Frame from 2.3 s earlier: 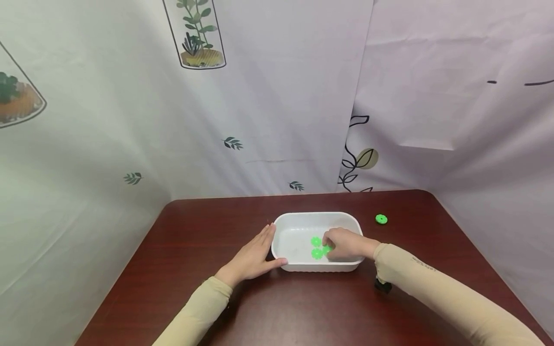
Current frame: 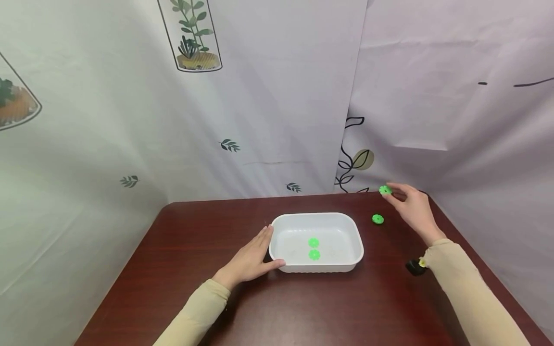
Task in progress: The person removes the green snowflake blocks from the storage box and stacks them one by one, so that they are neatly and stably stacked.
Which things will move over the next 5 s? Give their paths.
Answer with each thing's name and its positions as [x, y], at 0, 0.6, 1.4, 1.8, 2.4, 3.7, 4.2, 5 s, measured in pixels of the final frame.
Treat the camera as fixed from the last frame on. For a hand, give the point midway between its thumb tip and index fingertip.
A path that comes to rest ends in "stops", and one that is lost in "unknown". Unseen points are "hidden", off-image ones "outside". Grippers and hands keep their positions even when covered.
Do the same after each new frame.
green snowflake block: [385, 190] [381, 210] [378, 217] stops
right hand: [384, 191] [382, 211] [378, 217] [378, 218] [378, 218] [335, 181] [310, 196] [306, 233]

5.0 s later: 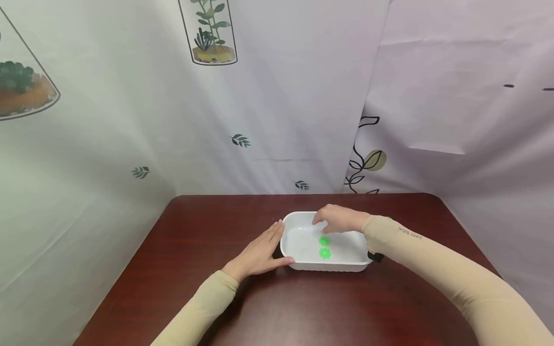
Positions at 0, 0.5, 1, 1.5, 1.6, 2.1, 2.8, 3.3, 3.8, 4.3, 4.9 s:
green snowflake block: [324, 241] [324, 241] [324, 240] [324, 239] [324, 239] [326, 239] [335, 209] [370, 192] [389, 196] [393, 210] [389, 218]
right hand: [315, 232] [321, 242] [322, 244] [323, 241] [324, 240] [322, 238] [335, 207] [370, 189] [392, 194] [395, 208] [391, 215]

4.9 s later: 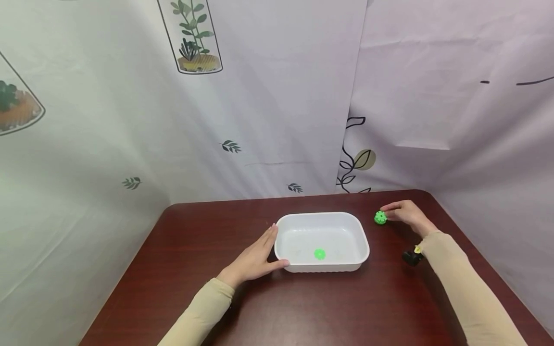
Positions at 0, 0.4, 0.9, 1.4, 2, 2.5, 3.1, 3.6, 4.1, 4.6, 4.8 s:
right hand: [383, 213] [383, 215] [382, 216] [384, 217] [385, 208] [364, 196] [333, 195] [317, 216] [313, 239] [314, 253] [314, 258]

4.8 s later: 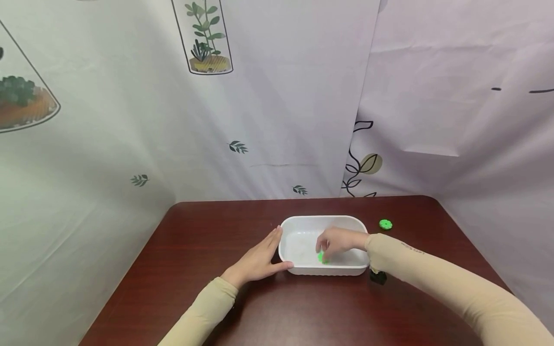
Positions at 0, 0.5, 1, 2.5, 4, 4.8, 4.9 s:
green snowflake block: [323, 258] [322, 262] [321, 262] [323, 228] [383, 232] stops
right hand: [318, 260] [319, 266] [320, 266] [321, 226] [387, 205] [384, 230] [383, 236]

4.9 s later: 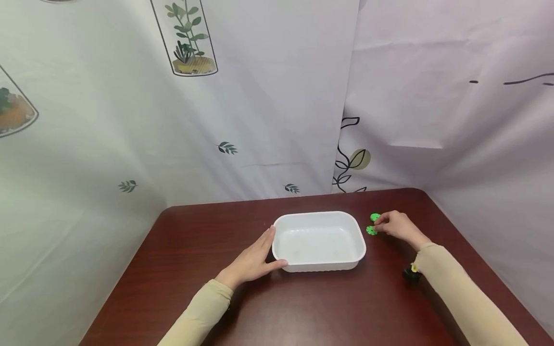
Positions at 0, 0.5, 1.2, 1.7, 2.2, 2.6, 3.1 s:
green snowflake block: [371, 230] [370, 230] [373, 231] [380, 223] [380, 218] stops
right hand: [374, 230] [371, 233] [373, 237] [379, 227] [380, 221] stops

